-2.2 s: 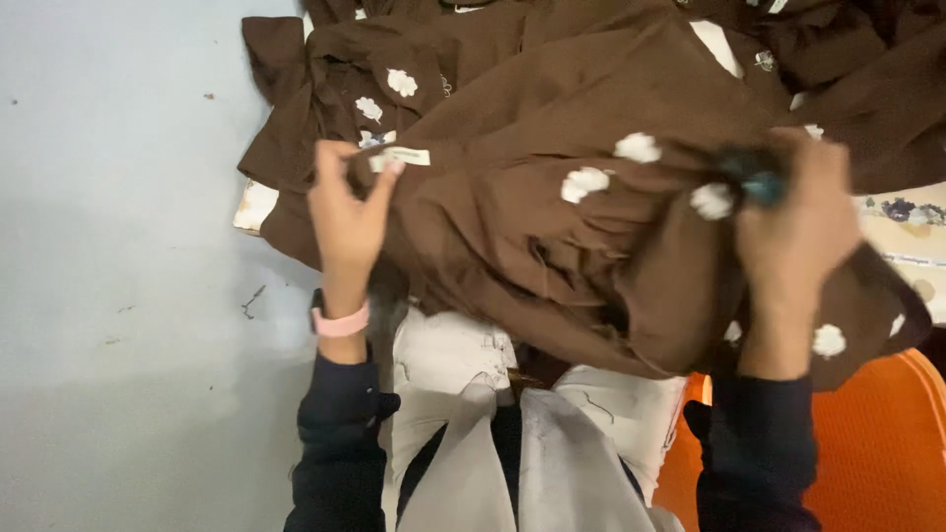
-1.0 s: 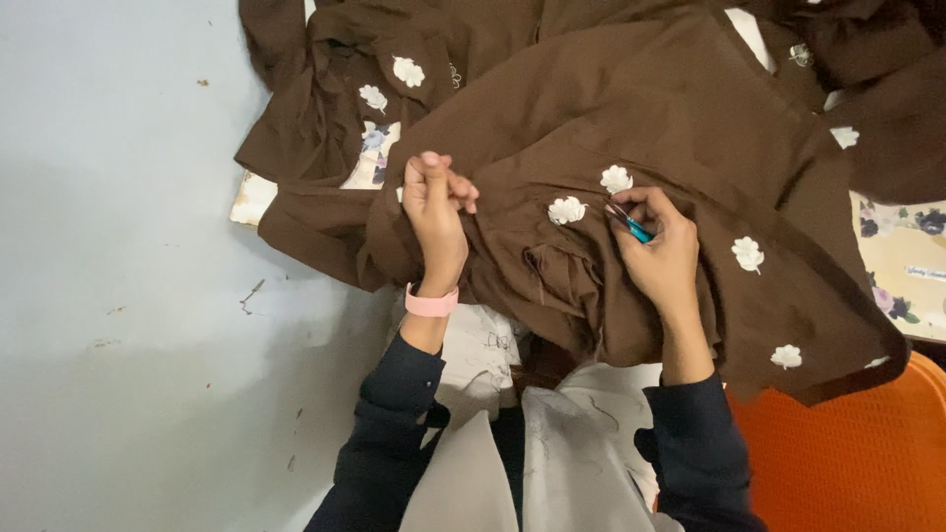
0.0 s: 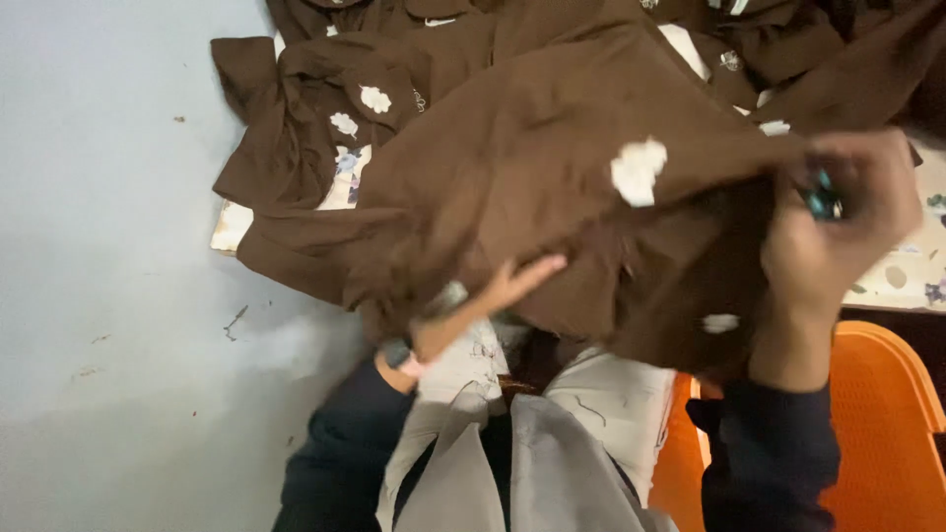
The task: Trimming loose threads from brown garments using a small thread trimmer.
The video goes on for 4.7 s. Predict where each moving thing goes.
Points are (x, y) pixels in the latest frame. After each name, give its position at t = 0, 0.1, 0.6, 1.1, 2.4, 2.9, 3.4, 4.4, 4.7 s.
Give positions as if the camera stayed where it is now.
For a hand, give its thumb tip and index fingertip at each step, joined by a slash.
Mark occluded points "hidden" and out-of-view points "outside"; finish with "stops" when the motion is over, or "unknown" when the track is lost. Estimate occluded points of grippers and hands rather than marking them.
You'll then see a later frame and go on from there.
brown dress with white embroidered flowers: (576, 199) (567, 194) (558, 197) (547, 181) (541, 165) stops
teal thread trimmer: (817, 194) (743, 147) (630, 157) (625, 150) (580, 210) (594, 179) (587, 185) (584, 190) (598, 196)
left hand: (554, 264)/(553, 253) (545, 221)/(525, 187) (569, 170)/(564, 169) (536, 146)/(541, 148) (562, 208)/(518, 189) stops
right hand: (788, 175)/(797, 160) (717, 136)/(728, 129) (623, 165)/(641, 142) (597, 160)/(621, 135) (579, 199)/(565, 188) (578, 184)/(591, 170) (578, 186)/(585, 181) (562, 195)/(573, 172) (580, 181)/(571, 180)

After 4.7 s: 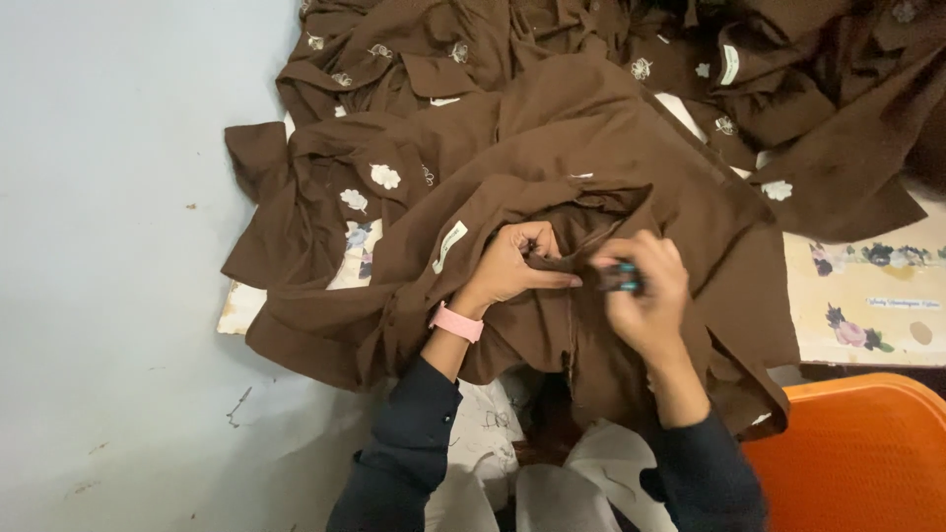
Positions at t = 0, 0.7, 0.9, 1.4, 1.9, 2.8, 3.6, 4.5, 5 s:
brown dress with white embroidered flowers: (562, 239) (564, 240) (563, 240) (565, 240) (564, 240) (568, 239) (568, 238) (579, 244) (660, 144)
teal thread trimmer: (619, 276) (582, 262) (583, 258) (580, 263) (597, 303) (586, 259) (581, 260) (742, 222) hidden
left hand: (577, 278)/(532, 263) (577, 283)/(533, 263) (575, 283)/(533, 263) (575, 283)/(535, 264) (574, 280)/(533, 261) (574, 279)/(535, 259) (573, 280)/(534, 259) (541, 274)/(538, 246) (224, 138)/(220, 36)
right hand: (599, 260)/(590, 260) (595, 255)/(588, 256) (598, 255)/(594, 252) (598, 256)/(591, 260) (578, 275)/(578, 261) (596, 254)/(600, 249) (597, 252)/(593, 258) (758, 260)/(724, 219) unknown

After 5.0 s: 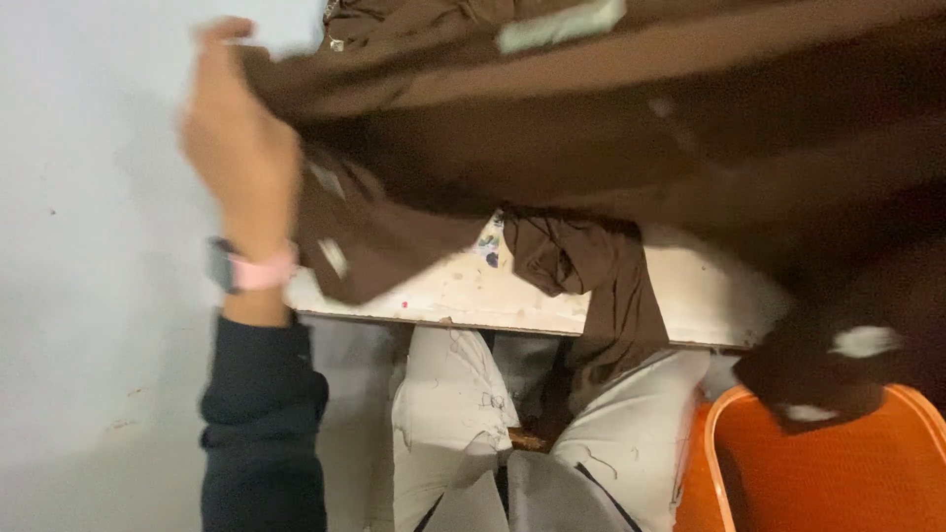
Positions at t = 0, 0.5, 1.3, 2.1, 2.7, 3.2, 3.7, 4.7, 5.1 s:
brown dress with white embroidered flowers: (621, 133) (681, 179) (624, 239) (625, 241) (625, 248) (620, 244) (617, 243) (672, 236) (669, 234)
teal thread trimmer: hidden hidden (564, 272) (557, 272) (507, 273) (573, 285) (543, 314) (529, 337) (529, 339)
left hand: (248, 119)/(248, 35) (459, 156)/(477, 161) (499, 317)/(476, 260) (472, 263)/(465, 257) (473, 251)/(464, 250) (511, 332)/(505, 332) (498, 319)/(496, 318) (593, 200)/(586, 197) (533, 132)/(535, 132)

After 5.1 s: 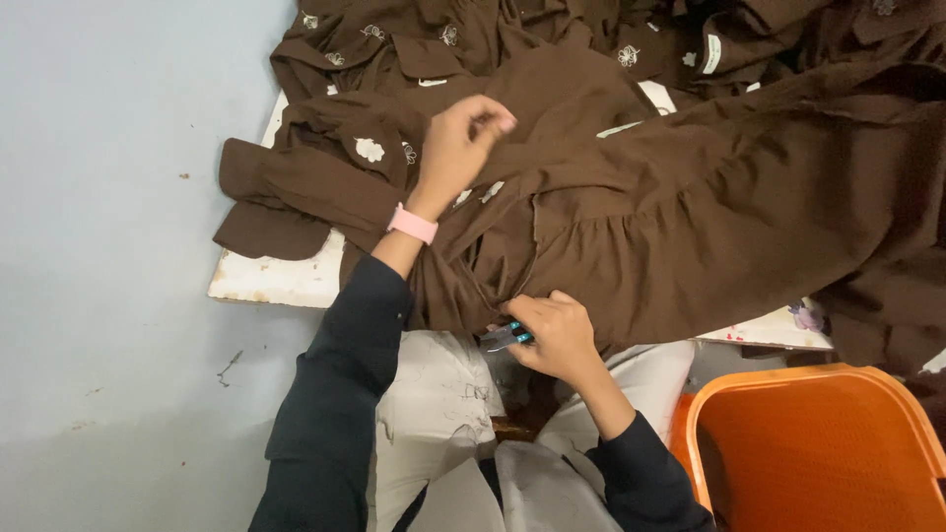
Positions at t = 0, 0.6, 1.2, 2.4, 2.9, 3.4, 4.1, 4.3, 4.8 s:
brown dress with white embroidered flowers: (650, 229) (676, 216) (686, 223) (695, 206) (685, 207) (649, 219) (634, 226) (625, 221) (599, 217)
teal thread trimmer: (507, 335) (646, 247) (720, 248) (676, 203) (668, 205) (672, 218) (665, 221) (663, 221) (652, 186)
left hand: (510, 122)/(512, 122) (602, 185)/(599, 177) (657, 191)/(650, 192) (646, 167)/(647, 169) (640, 147)/(643, 157) (480, 192)/(451, 193) (452, 141)/(448, 137) (443, 113)/(424, 92) (478, 141)/(481, 117)
right hand: (516, 337)/(510, 316) (626, 236)/(651, 245) (704, 223)/(701, 233) (666, 198)/(687, 213) (652, 196)/(679, 214) (655, 203)/(681, 214) (652, 227)/(679, 219) (652, 230)/(674, 215) (629, 191)/(659, 167)

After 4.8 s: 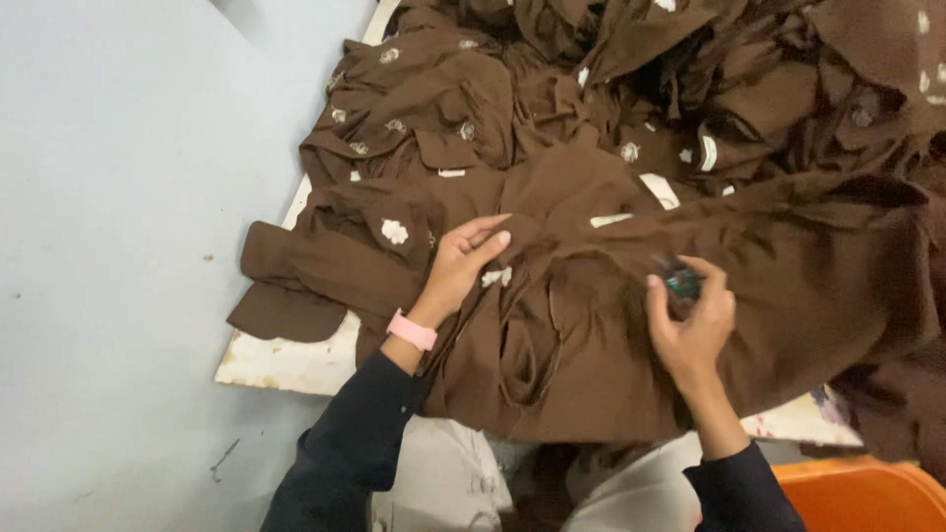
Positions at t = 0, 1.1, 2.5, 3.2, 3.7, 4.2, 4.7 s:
brown dress with white embroidered flowers: (628, 310) (616, 294) (648, 304) (692, 325) (706, 326) (725, 336) (731, 340)
teal thread trimmer: (677, 281) (559, 237) (630, 223) (693, 285) (704, 344) (718, 458) (682, 472)
left hand: (508, 235)/(509, 212) (495, 243)/(496, 252) (468, 314)/(467, 309) (525, 238)/(527, 237) (610, 354)/(593, 335) (605, 450)/(592, 464) (610, 460)/(596, 491)
right hand: (654, 284)/(684, 263) (539, 247)/(557, 224) (607, 204)/(604, 212) (665, 267)/(664, 279) (657, 327)/(660, 325) (690, 464)/(721, 446) (677, 475)/(706, 472)

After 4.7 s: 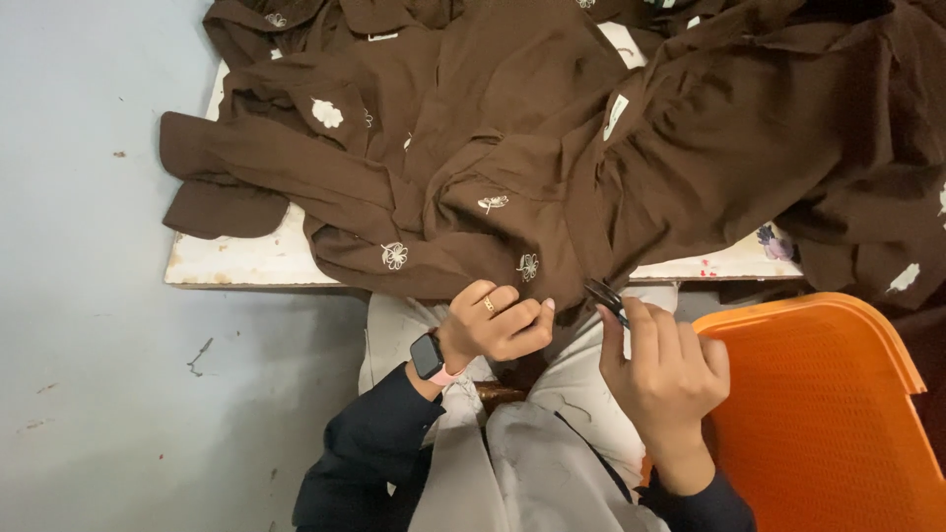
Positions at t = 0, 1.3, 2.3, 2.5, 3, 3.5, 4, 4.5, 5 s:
brown dress with white embroidered flowers: (658, 163) (713, 128) (690, 109) (686, 107) (681, 113) (683, 132) (692, 127) (670, 137) (675, 127)
teal thread trimmer: (610, 301) (670, 228) (654, 187) (653, 185) (631, 179) (619, 204) (641, 216) (629, 318) (641, 183)
left hand: (542, 298)/(529, 328) (623, 219)/(599, 209) (628, 176)/(592, 166) (622, 169)/(590, 162) (621, 173)/(591, 167) (610, 194)/(601, 169) (610, 195)/(593, 167) (598, 187)/(587, 155) (600, 180)/(582, 155)
right hand: (605, 304)/(633, 299) (637, 203)/(644, 181) (644, 189)/(654, 181) (648, 184)/(655, 179) (638, 181)/(643, 172) (618, 188)/(601, 184) (609, 193)/(624, 169) (589, 319)/(589, 328) (636, 183)/(645, 173)

